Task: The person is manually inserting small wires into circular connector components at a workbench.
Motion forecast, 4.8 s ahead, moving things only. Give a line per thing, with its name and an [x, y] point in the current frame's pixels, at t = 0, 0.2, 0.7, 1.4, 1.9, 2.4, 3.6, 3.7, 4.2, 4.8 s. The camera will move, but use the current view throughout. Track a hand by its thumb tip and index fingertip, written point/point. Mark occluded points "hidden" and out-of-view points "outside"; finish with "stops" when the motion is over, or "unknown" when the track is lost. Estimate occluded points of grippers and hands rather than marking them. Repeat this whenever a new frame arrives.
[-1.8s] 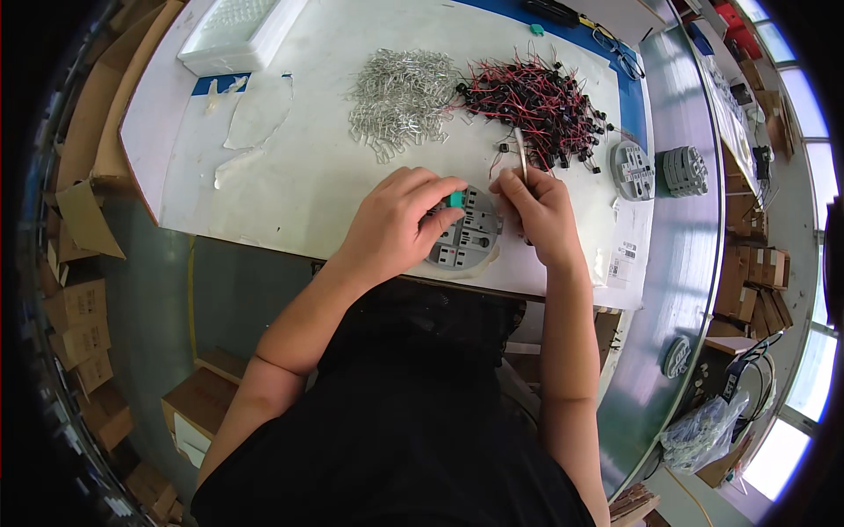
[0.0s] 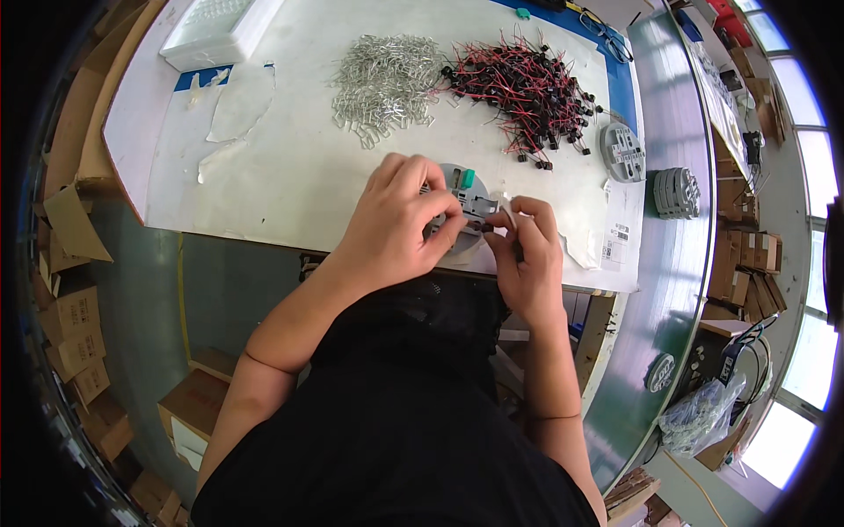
thin metal screwdriver: [510, 217] [479, 220] [473, 242] [577, 216] [536, 203] [473, 221] [466, 212] [463, 208] [466, 207] [449, 247]
small green terminal block: [467, 178] [466, 179] [467, 178] [476, 191] [483, 200] [495, 204] hidden hidden hidden [482, 224]
small black component with red wires: [483, 227] hidden hidden hidden hidden [439, 197] [444, 197] [442, 193] [446, 198] [432, 195]
left hand: [452, 228]/[444, 222] [451, 218]/[445, 207] [455, 220]/[453, 205] [466, 233]/[489, 176] [423, 227]/[446, 206] [446, 253]/[445, 154] [449, 251]/[451, 157] [447, 249]/[451, 154] [446, 254]/[451, 158] [411, 214]/[421, 184]
right hand: [488, 238]/[495, 221] [482, 235]/[486, 220] [484, 233]/[483, 224] [592, 205]/[541, 218] [538, 209]/[521, 223] [482, 225]/[507, 233] [472, 218]/[501, 230] [470, 219]/[500, 231] [480, 214]/[505, 226] [445, 253]/[468, 221]

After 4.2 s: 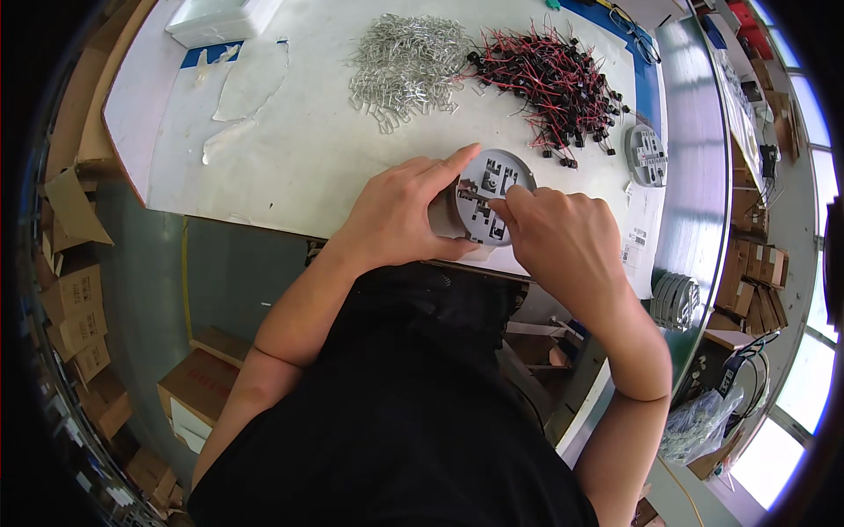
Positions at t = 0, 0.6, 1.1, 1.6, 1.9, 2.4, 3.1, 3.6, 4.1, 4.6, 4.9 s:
thin metal screwdriver: [488, 199] [467, 240] [726, 249] [688, 329] [659, 353] [665, 190] [590, 122] [512, 74] [516, 85] [520, 129] [514, 131]
round gray connector base: [492, 196] [498, 198] [707, 249] [706, 310] stops
round gray connector base: hidden hidden [675, 332] [675, 332] [670, 339] [659, 234] [653, 229] [457, 195] [452, 198] [466, 196] [466, 196]
stack of round gray connector bases: [675, 302] [675, 302] [675, 302] [675, 302] [676, 349] [654, 235] [645, 225] [646, 233] stops
small green terminal block: hidden [503, 219] [477, 217] [668, 298] [668, 331] [637, 268] [409, 222] [443, 149] hidden hidden hidden
left hand: [464, 246]/[475, 147] [428, 202]/[441, 171] [483, 222]/[486, 216] [675, 285]/[669, 294] [673, 320]/[666, 326] [636, 265]/[638, 264] [419, 229]/[427, 206] [461, 234]/[465, 153] [455, 242]/[457, 149] [462, 239]/[463, 140] [463, 240]/[463, 140]
right hand: [502, 208]/[526, 222] [463, 245]/[489, 214] [717, 242]/[717, 244] [693, 333]/[675, 323] [664, 347]/[651, 330] [659, 207]/[641, 189] [667, 231]/[669, 250] [494, 97]/[507, 102] [501, 114]/[512, 110] [493, 163]/[500, 155] [492, 159]/[503, 158]

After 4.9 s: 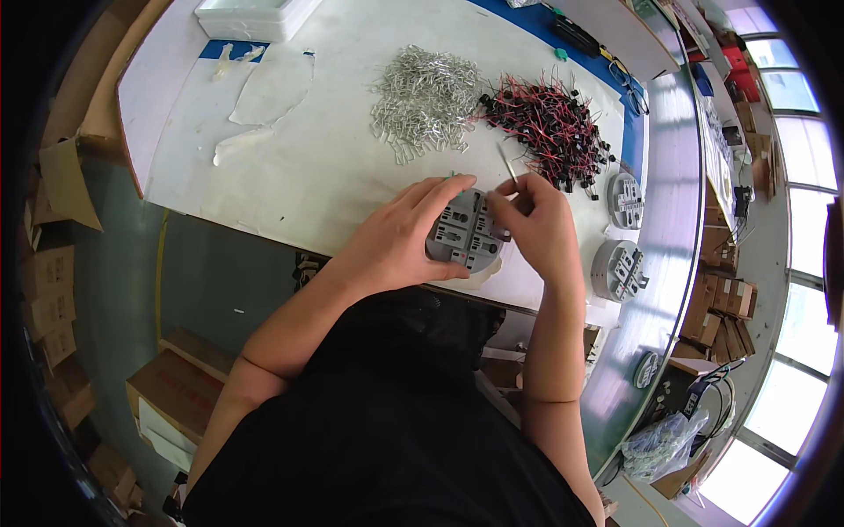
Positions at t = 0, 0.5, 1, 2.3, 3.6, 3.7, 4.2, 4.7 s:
thin metal screwdriver: [513, 175] [520, 187] [523, 190] [577, 257] [518, 245] [505, 242] [492, 249] [579, 263]
round gray connector base: [467, 232] [465, 233] [467, 237] [513, 250] [488, 233] stops
small green terminal block: hidden [451, 194] [472, 203] [518, 204] [500, 206] stops
small black component with red wires: hidden hidden hidden [538, 265] [502, 250] hidden hidden hidden
left hand: [459, 270]/[471, 181] [460, 249]/[463, 178] [472, 219]/[477, 196] [536, 268]/[551, 229] [477, 244]/[481, 235] [480, 248]/[482, 236] [479, 253]/[484, 240] [486, 249]/[486, 237]
right hand: [491, 199]/[500, 198] [498, 197]/[495, 205] [503, 197]/[499, 204] [533, 269]/[545, 253] [510, 257]/[513, 243] [509, 256]/[512, 242] [515, 258]/[511, 248] [573, 240]/[536, 254]

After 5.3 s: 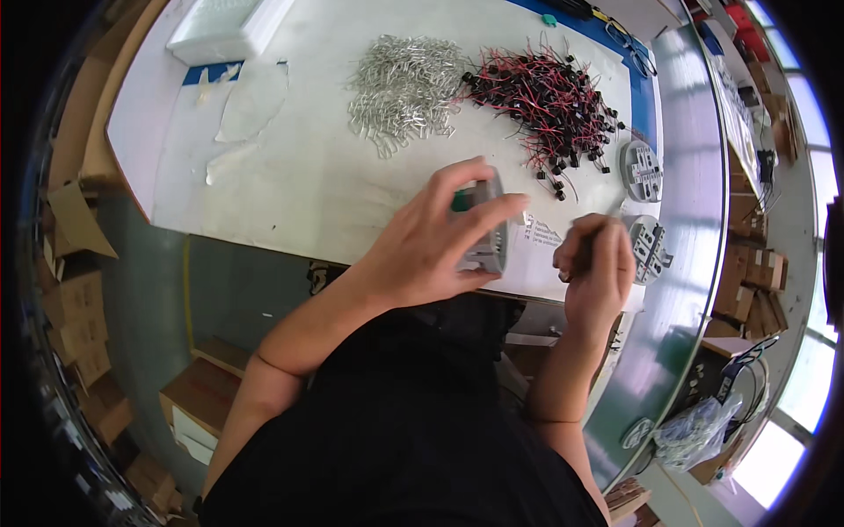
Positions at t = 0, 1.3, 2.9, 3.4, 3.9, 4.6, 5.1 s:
small green terminal block: [462, 200] [510, 232] [510, 232] hidden hidden hidden hidden
left hand: [489, 269]/[525, 195] [475, 285]/[475, 182] [477, 282]/[473, 181] [478, 284]/[475, 182] [480, 287]/[474, 183] [469, 283]/[471, 181] [475, 279]/[464, 175]
right hand: [623, 226]/[580, 233] [500, 251]/[519, 264] [497, 249]/[518, 262] [495, 251]/[510, 258] [496, 249]/[517, 256] [500, 252]/[516, 258] [513, 236]/[531, 246]

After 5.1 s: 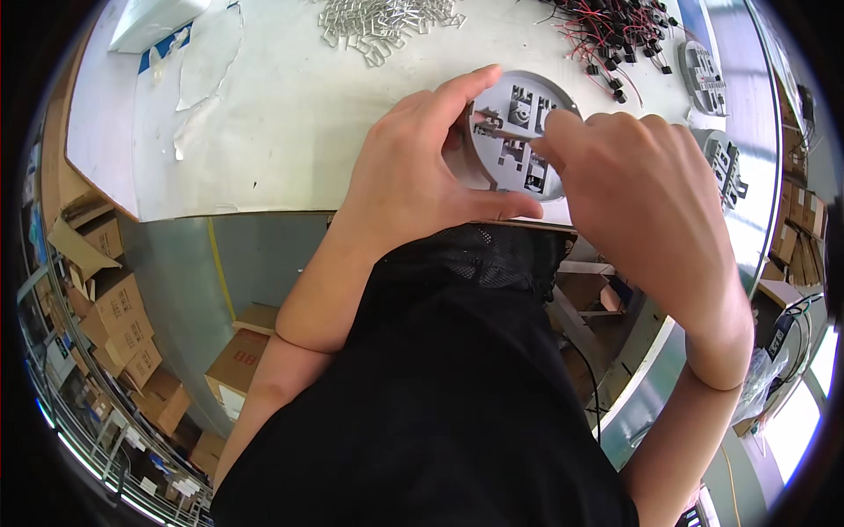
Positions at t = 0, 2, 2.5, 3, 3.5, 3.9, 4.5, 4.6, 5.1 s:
thin metal screwdriver: [517, 137] [776, 223] [740, 173] [569, 111] [500, 13] [579, 15] [523, 35] [527, 36] [527, 58]
round gray connector base: [522, 136] [758, 203] [770, 254] stops
round gray connector base: [724, 171] [724, 171] [720, 177] [508, 140] [485, 142] stops
small green terminal block: hidden [389, 113] [415, 94] [447, 72] [478, 65] [467, 60] [470, 70] [470, 72] [472, 81]
left hand: [522, 210]/[489, 76] [398, 122]/[409, 104] [475, 185]/[471, 92] [506, 207]/[472, 67] [497, 187]/[497, 70] [484, 194]/[490, 66] [480, 190]/[487, 62] [480, 190]/[486, 60] [481, 199]/[484, 63]
right hand: [569, 150]/[594, 163] [771, 202]/[767, 206] [730, 174]/[732, 192] [578, 116]/[592, 123] [480, 30]/[483, 17] [541, 53]/[549, 48] [503, 87]/[523, 68] [510, 83]/[528, 74] [505, 94]/[516, 98]

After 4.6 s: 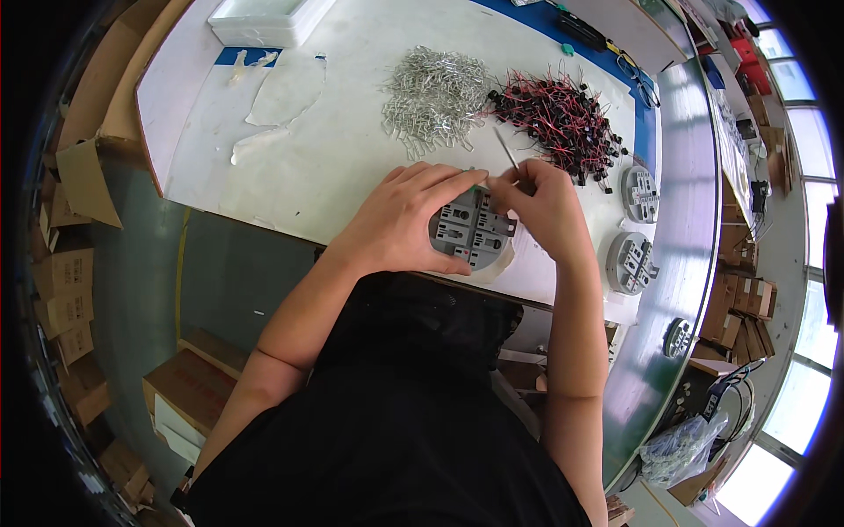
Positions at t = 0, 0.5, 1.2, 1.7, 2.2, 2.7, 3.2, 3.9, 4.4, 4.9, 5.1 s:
thin metal screwdriver: [513, 161] [508, 176] [578, 219] [589, 216] [589, 194] [595, 199] [574, 265] [564, 272] [570, 273] [560, 275] [550, 268]
round gray connector base: [472, 229] [460, 228] [453, 229] [455, 229] [478, 238] [490, 240] [499, 225] stops
small green terminal block: [471, 181] [470, 187] [472, 199] [475, 197] [499, 207] [505, 211] [514, 210] stops
small black component with red wires: hidden hidden hidden hidden hidden [576, 197] [536, 251] [522, 266] [526, 273] [514, 265] [509, 263]
left hand: [457, 265]/[484, 175] [457, 271]/[482, 177] [471, 211]/[477, 190] [481, 210]/[487, 189] [502, 226]/[512, 198] [505, 227]/[518, 195] [528, 260]/[531, 231] [509, 265]/[508, 258] [511, 279]/[515, 270] [502, 260]/[500, 252] [499, 264]/[490, 259]
right hand: [493, 193]/[507, 188] [487, 200]/[494, 203] [551, 220]/[545, 225] [568, 217]/[570, 216] [564, 202]/[570, 203] [572, 206]/[578, 204] [532, 254]/[552, 243] [514, 273]/[528, 257] [519, 286]/[525, 267] [505, 276]/[519, 260] [502, 273]/[514, 258]

